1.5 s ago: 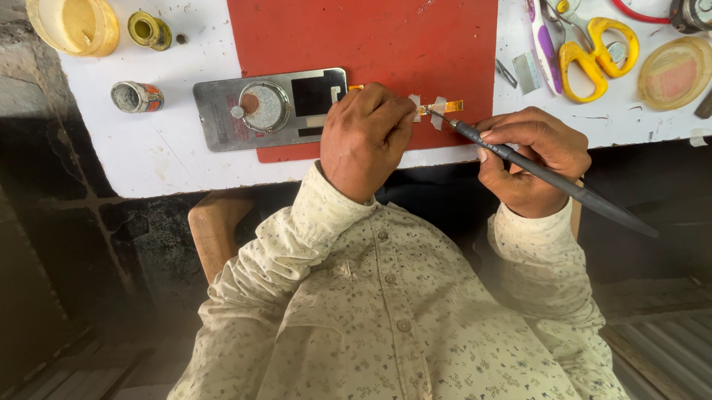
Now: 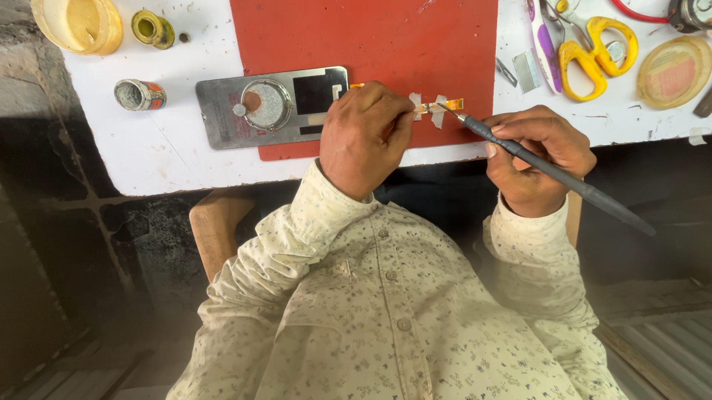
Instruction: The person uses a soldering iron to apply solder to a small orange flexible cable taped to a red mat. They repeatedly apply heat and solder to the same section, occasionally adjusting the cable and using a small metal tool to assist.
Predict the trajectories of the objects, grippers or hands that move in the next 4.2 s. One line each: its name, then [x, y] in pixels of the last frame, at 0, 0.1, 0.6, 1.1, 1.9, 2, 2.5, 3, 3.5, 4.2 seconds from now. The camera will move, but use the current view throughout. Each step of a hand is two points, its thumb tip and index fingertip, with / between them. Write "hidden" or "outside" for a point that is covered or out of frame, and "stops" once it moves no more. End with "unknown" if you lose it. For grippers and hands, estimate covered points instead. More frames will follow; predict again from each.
dark grey soldering iron: [546, 168] [545, 170] [534, 182] [530, 188] [528, 189] [528, 190] [556, 187] [555, 187] [555, 185] [540, 188]
right hand: [486, 135]/[503, 129] [489, 138]/[505, 131] [477, 143]/[493, 137] [477, 149]/[487, 142] [469, 145]/[479, 139] [466, 144]/[478, 136] [496, 142]/[515, 137] [498, 143]/[514, 139] [497, 140]/[513, 138] [482, 148]/[497, 140]

